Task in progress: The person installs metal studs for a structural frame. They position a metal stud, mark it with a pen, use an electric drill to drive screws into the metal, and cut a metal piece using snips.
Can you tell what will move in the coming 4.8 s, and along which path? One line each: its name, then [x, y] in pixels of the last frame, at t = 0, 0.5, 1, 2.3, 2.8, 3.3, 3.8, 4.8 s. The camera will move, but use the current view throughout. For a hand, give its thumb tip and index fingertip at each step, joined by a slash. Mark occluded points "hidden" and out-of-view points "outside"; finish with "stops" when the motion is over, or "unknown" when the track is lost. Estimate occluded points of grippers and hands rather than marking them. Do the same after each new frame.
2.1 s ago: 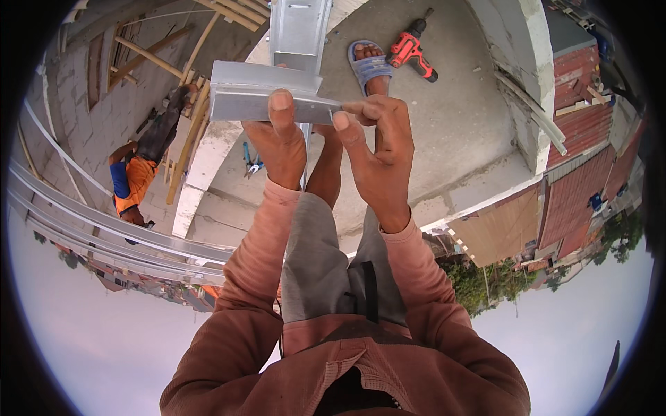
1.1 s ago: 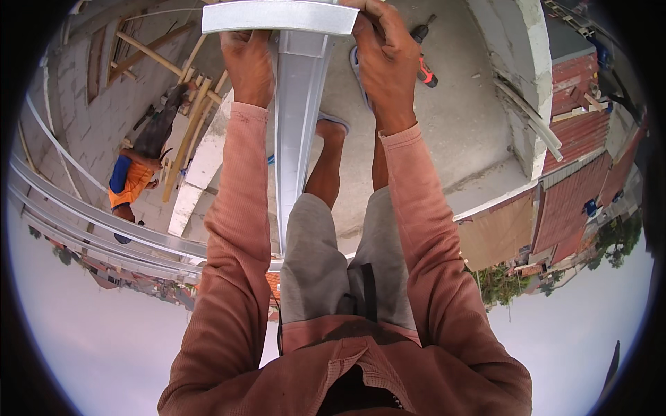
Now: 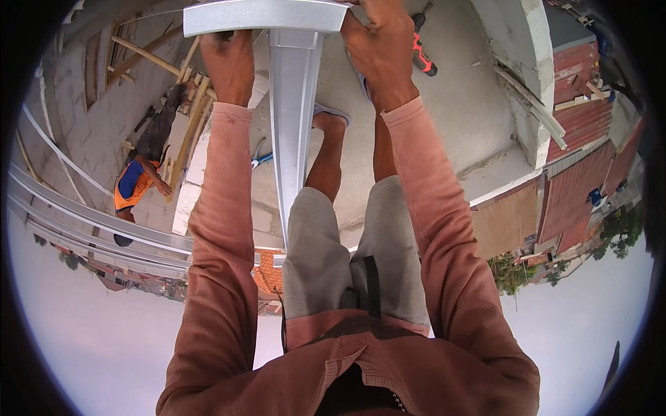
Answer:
short silver metal channel piece: [265, 16] [256, 19] [256, 24] [313, 16] [293, 13] [292, 12] [385, 47] [311, 63]
red and black cordless drill: [419, 48] [419, 48] [413, 40] [432, 165] [414, 177] [379, 198] [388, 227] [486, 188]
metal socket driver bit: [428, 7] hidden hidden [335, 100] [310, 87] [313, 99] [346, 96] [409, 95]
left hand: [242, 17]/[234, 12] [240, 38]/[221, 33] [257, 38]/[233, 31] [283, 58]/[322, 44] [271, 53]/[301, 43] [265, 58]/[305, 51] [336, 65]/[359, 77] [315, 110]/[311, 87]
right hand: [348, 8]/outside [418, 60]/[424, 45] [410, 55]/[423, 38] [400, 188]/[384, 164] [370, 193]/[368, 179] [354, 189]/[354, 172] [378, 203]/[391, 167] [443, 192]/[434, 180]

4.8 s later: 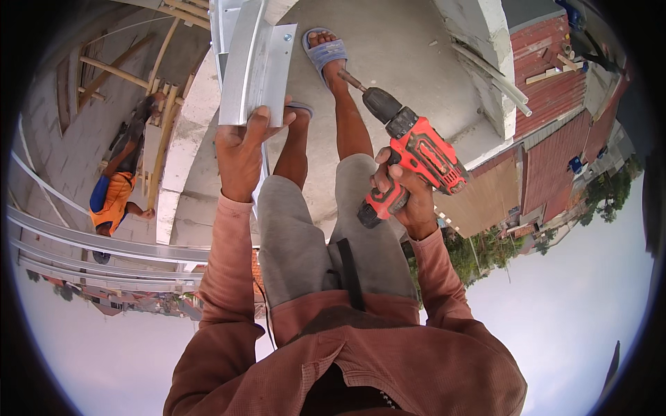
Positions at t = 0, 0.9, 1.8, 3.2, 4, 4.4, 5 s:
red and black cordless drill: [418, 154] [385, 108] outside outside outside outside outside
metal socket driver bit: [351, 80] [284, 62] hidden hidden hidden hidden hidden
left hand: [261, 106]/[259, 86] [220, 70]/[226, 48] outside outside outside outside outside
right hand: [394, 169]/[385, 158] [353, 138]/[347, 118] [371, 11]/outside outside outside outside outside

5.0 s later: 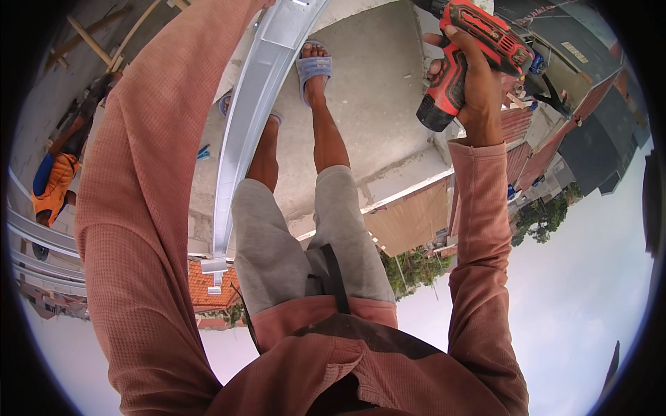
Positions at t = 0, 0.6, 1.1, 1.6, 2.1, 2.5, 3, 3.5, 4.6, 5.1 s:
short silver metal channel piece: hidden hidden hidden hidden hidden hidden [413, 20] [323, 29] hidden [336, 21]
red and black cordless drill: [477, 40] [484, 44] [480, 55] [446, 97] [419, 121] [418, 125] [413, 143] [399, 75] [402, 59] [407, 57]
left hand: outside outside outside outside outside outside [406, 11]/[395, 10] [323, 40]/[329, 44] outside [348, 20]/[351, 21]
right hand: [453, 31]/[449, 23] [460, 34]/[454, 33] [470, 45]/[455, 31] [448, 90]/[431, 77] [421, 119]/[402, 105] [418, 122]/[400, 108] [415, 139]/[400, 129] [400, 69]/[385, 64] [399, 54]/[388, 54] [412, 58]/[393, 49]

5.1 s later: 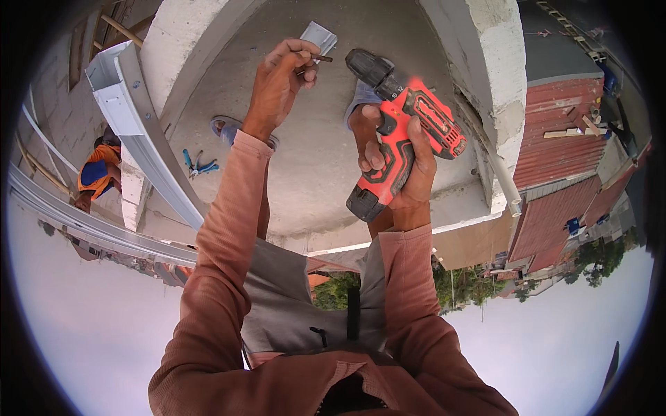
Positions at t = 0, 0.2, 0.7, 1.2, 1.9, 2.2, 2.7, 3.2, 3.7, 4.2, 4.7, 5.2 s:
short silver metal channel piece: [317, 41] [317, 41] [317, 41] [317, 41] [317, 41] [317, 41] [317, 41] [317, 41] [314, 50] [337, 56] [337, 59] [335, 52]
red and black cordless drill: [414, 118] [396, 120] [361, 132] [327, 144] [304, 159] [295, 160] [294, 167] [299, 149] [348, 127] [386, 106] [366, 88] [332, 91]
metal socket driver bit: [318, 57] [306, 57] [288, 86] [287, 73] [294, 89] [297, 95] [301, 104] [298, 87] [321, 80] [359, 69] [347, 57] [344, 54]
left hand: [305, 53]/[317, 51] [289, 50]/[299, 49] [290, 66]/[301, 69] [286, 58]/[290, 65] [293, 71]/[302, 84] [293, 83]/[296, 97] [321, 103]/[314, 116] [299, 77]/[310, 92] [302, 49]/[280, 39] [338, 71]/[320, 54] [341, 71]/[326, 60] [337, 74]/[322, 65]
right hand: [423, 120]/[391, 100] [402, 125]/[370, 108] [333, 154]/[338, 123] [311, 157]/[322, 135] [311, 168]/[320, 129] [309, 168]/[309, 136] [307, 172]/[315, 141] [306, 164]/[319, 125] [319, 141]/[340, 118] [361, 117]/[368, 109] [347, 100]/[354, 95] [333, 108]/[353, 75]

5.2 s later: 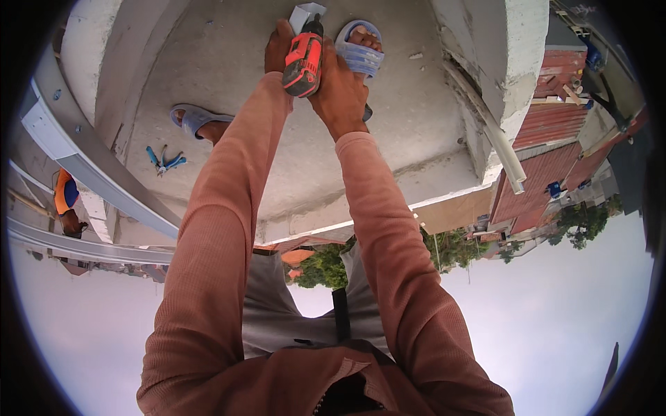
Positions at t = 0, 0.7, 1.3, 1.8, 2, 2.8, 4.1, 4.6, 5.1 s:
short silver metal channel piece: [305, 18] [306, 21] [307, 20] [306, 20] [305, 21] [309, 20] [298, 32] [289, 27] [289, 27]
red and black cordless drill: [303, 60] [311, 66] [313, 59] [314, 66] [314, 64] [321, 61] [389, 69] [382, 75] [377, 72]
left hand: [308, 42]/[289, 34] [302, 42]/[286, 36] [299, 39]/[285, 33] [299, 37]/[286, 33] [300, 40]/[286, 34] [306, 40]/[288, 32] [289, 19]/[295, 13] outside outside
right hand: [305, 80]/[327, 41] [313, 83]/[337, 41] [307, 79]/[335, 38] [319, 82]/[335, 42] [319, 84]/[334, 42] [322, 81]/[340, 42] [365, 69]/[366, 67] [345, 80]/[347, 76] [351, 69]/[347, 72]

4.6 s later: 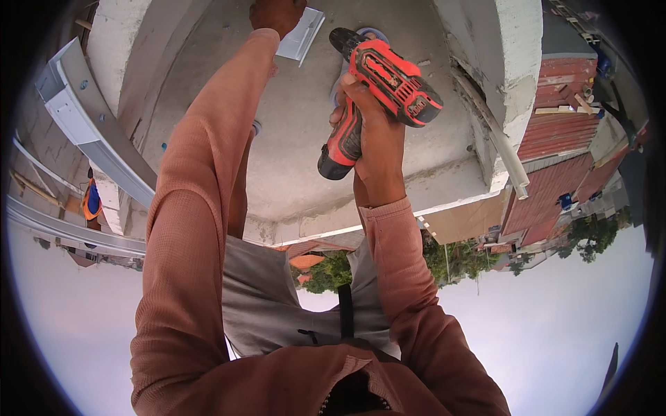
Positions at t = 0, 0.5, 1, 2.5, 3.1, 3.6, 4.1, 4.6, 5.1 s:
red and black cordless drill: [383, 78] [378, 75] [309, 90] [277, 124] [274, 152] [271, 171] [277, 184] [273, 162] [279, 93]
metal socket driver bit: hidden hidden [232, 83] [215, 106] hidden hidden hidden [246, 99] [264, 120]
left hand: outside outside [228, 67]/[242, 64] [208, 88]/[226, 80] [250, 100]/[252, 102] [246, 114]/[254, 122] [255, 125]/[262, 134] [250, 102]/[248, 106] [263, 118]/[267, 107]
right hand: [348, 83]/[351, 79] [353, 73]/[351, 76] [290, 109]/[292, 98] [259, 160]/[265, 137] [281, 168]/[262, 132] [276, 175]/[257, 151] [275, 174]/[259, 157] [281, 152]/[259, 136] [302, 89]/[269, 79]

